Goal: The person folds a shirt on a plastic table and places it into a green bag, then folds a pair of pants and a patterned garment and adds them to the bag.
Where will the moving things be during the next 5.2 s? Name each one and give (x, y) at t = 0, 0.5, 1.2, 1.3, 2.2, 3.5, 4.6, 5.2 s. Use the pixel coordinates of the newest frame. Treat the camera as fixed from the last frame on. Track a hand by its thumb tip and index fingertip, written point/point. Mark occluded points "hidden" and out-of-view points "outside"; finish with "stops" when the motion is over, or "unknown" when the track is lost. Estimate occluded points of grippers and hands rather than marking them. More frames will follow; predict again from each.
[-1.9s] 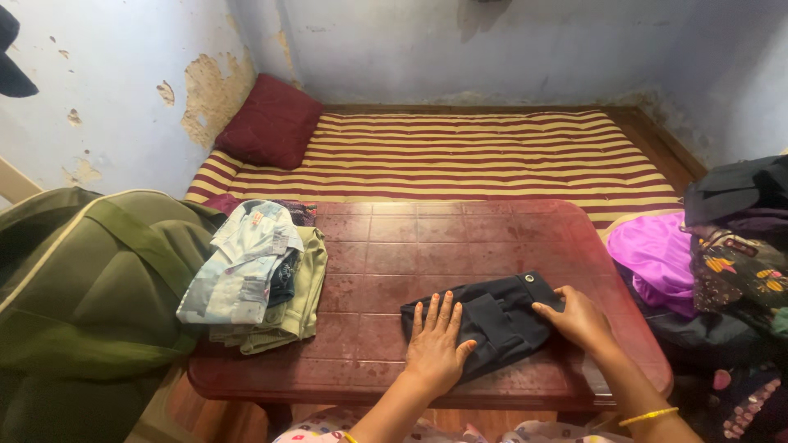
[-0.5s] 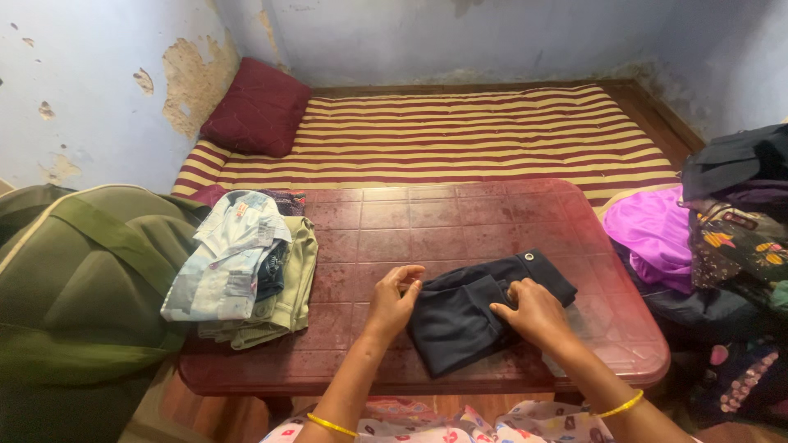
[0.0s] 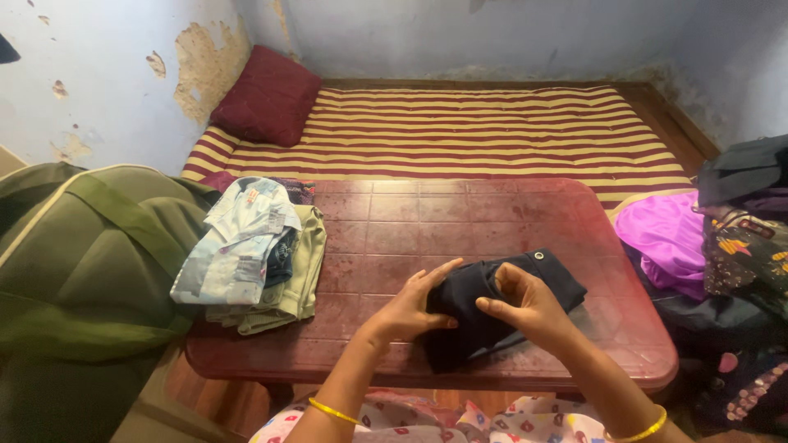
navy trousers with a metal button: (499, 308) (488, 307) (487, 308) (487, 308) (484, 305) (488, 297) (473, 309) (480, 305)
left hand: (455, 326)/(459, 262) (433, 302)/(428, 270) (429, 280)/(425, 243) (429, 282)/(426, 246) (472, 344)/(474, 301) (491, 364)/(495, 327) (436, 305)/(428, 307) (435, 306)/(430, 304)
right hand: (480, 304)/(500, 298) (476, 317)/(481, 303) (489, 316)/(493, 289) (489, 317)/(493, 293) (540, 289)/(567, 275) (529, 291)/(524, 279) (486, 296)/(483, 267) (512, 285)/(522, 260)

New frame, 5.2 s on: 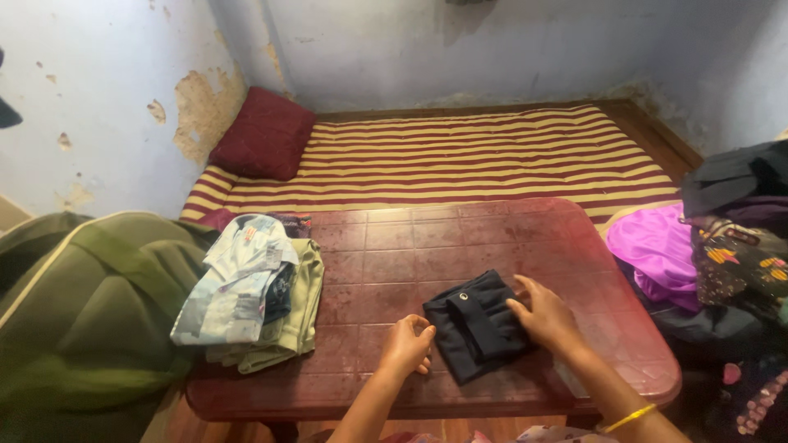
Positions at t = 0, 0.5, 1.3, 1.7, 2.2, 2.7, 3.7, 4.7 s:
navy trousers with a metal button: (480, 325) (475, 320) (248, 247) (236, 258) (229, 252) (241, 273) stops
black pants with green patches: (734, 178) (734, 178) (734, 178) (734, 178) (734, 178) (734, 178) (734, 178) outside
left hand: (433, 328)/(428, 326) (385, 285)/(392, 277) (168, 290)/(203, 244) (208, 261)/(177, 284) (191, 271)/(165, 274) (303, 256)/(268, 239) (520, 365)/(520, 323) (512, 365)/(516, 325)
right hand: (509, 303)/(517, 278) (493, 311)/(499, 295) (253, 206)/(260, 192) (232, 211)/(230, 195) (212, 299)/(197, 265) (297, 290)/(284, 257) outside outside

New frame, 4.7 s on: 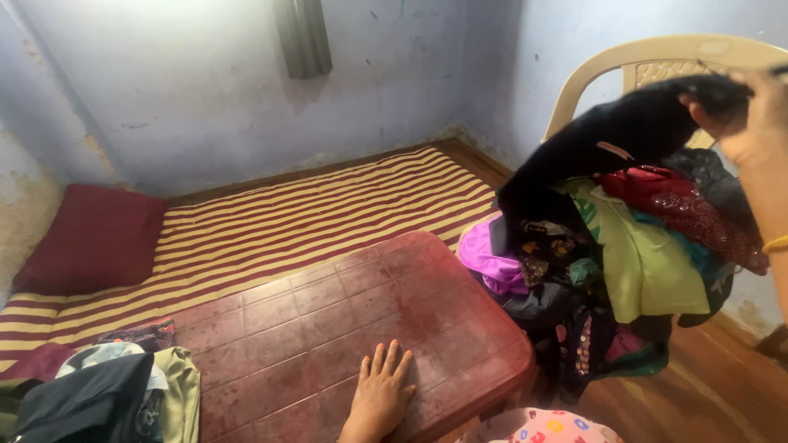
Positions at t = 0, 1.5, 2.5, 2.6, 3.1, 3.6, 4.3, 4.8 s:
black pants with green patches: (609, 133) (374, 307) (378, 335) (378, 335) (392, 340) (383, 319) (386, 323) (393, 326)
left hand: (412, 391)/(406, 352) (375, 378)/(322, 339) (292, 384)/(282, 337) (286, 377)/(282, 339) (217, 352)/(229, 342) (215, 339)/(213, 315) (304, 382)/(296, 362) (299, 436)/(303, 424)
right hand: (736, 76)/(712, 77) (434, 288)/(417, 271) (460, 333)/(428, 315) (457, 325)/(430, 313) (455, 264)/(453, 257) (458, 242)/(472, 224) (422, 372)/(407, 365) (431, 317)/(425, 307)

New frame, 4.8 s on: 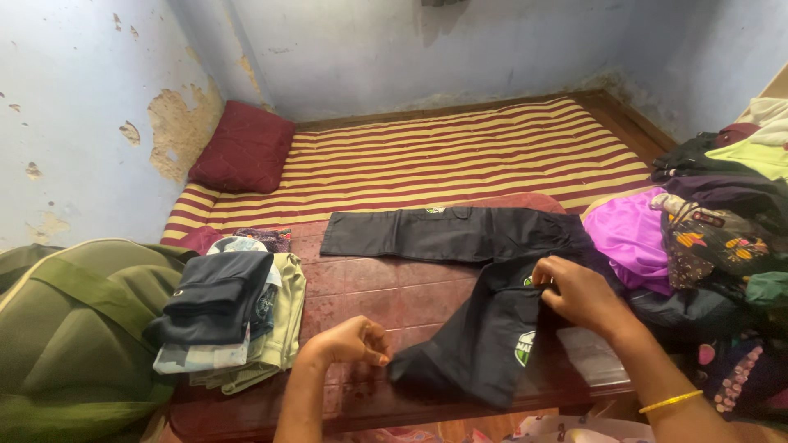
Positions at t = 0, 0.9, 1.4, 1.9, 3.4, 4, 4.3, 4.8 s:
black pants with green patches: (492, 289) (478, 285) (478, 289) (471, 288) (465, 269) (465, 302) (449, 304) (453, 289)
left hand: (385, 365)/(389, 355) (325, 282)/(322, 260) (421, 354)/(424, 330) (403, 338)/(411, 309) (413, 335)/(403, 294) (372, 286)/(375, 248) (350, 294)/(345, 289) (317, 275)/(323, 271)
right hand: (544, 292)/(539, 279) (543, 329)/(528, 321) (574, 298)/(570, 290) (573, 300)/(569, 296) (410, 213)/(411, 192) (408, 295)/(389, 266) (460, 268)/(442, 242) (570, 201)/(554, 198)

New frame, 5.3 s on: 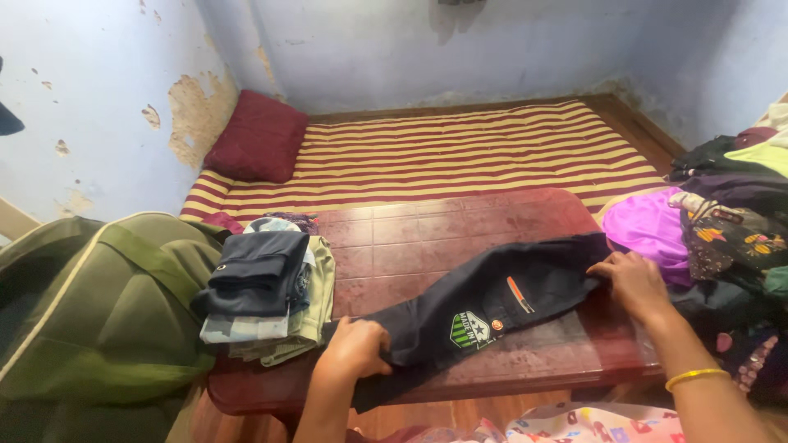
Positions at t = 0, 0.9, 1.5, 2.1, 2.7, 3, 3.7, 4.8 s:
black pants with green patches: (480, 308) (489, 303) (498, 299) (492, 285) (489, 280) stops
left hand: (386, 372)/(386, 352) (387, 325)/(375, 304) (387, 320)/(372, 296) (360, 284)/(360, 266) (433, 304)/(422, 274) (411, 302)/(398, 274) (370, 363)/(399, 318) (375, 326)/(387, 313)
right hand: (611, 278)/(591, 272) (587, 296)/(580, 277) (637, 255)/(632, 255) (577, 278)/(573, 273) (584, 269)/(592, 241) (581, 268)/(589, 241) (471, 338)/(463, 313) (457, 338)/(447, 311)

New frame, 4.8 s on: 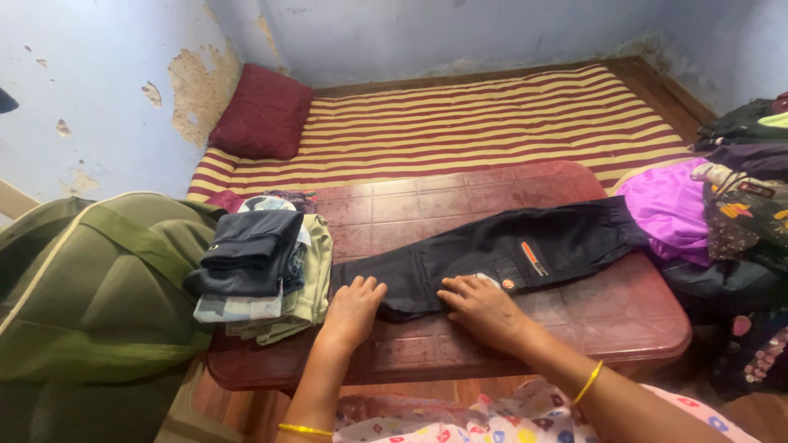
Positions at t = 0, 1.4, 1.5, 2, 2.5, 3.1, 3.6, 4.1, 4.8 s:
black pants with green patches: (486, 256) (521, 264) (517, 256) (516, 255) (516, 255) (516, 255) (509, 258) (485, 257) (455, 267)
left hand: (368, 307)/(380, 294) (431, 263)/(434, 242) (429, 258)/(429, 230) (475, 296)/(461, 264) (475, 297)/(459, 265) (475, 298)/(460, 267) (454, 283)/(447, 256) (488, 306)/(476, 270) (516, 342)/(501, 311)
right hand: (451, 318)/(440, 292) (517, 297)/(526, 274) (513, 293)/(523, 267) (505, 282)/(516, 259) (491, 284)/(490, 253) (538, 266)/(544, 235) (592, 240)/(611, 227) (575, 238)/(587, 230) (484, 289)/(481, 246)

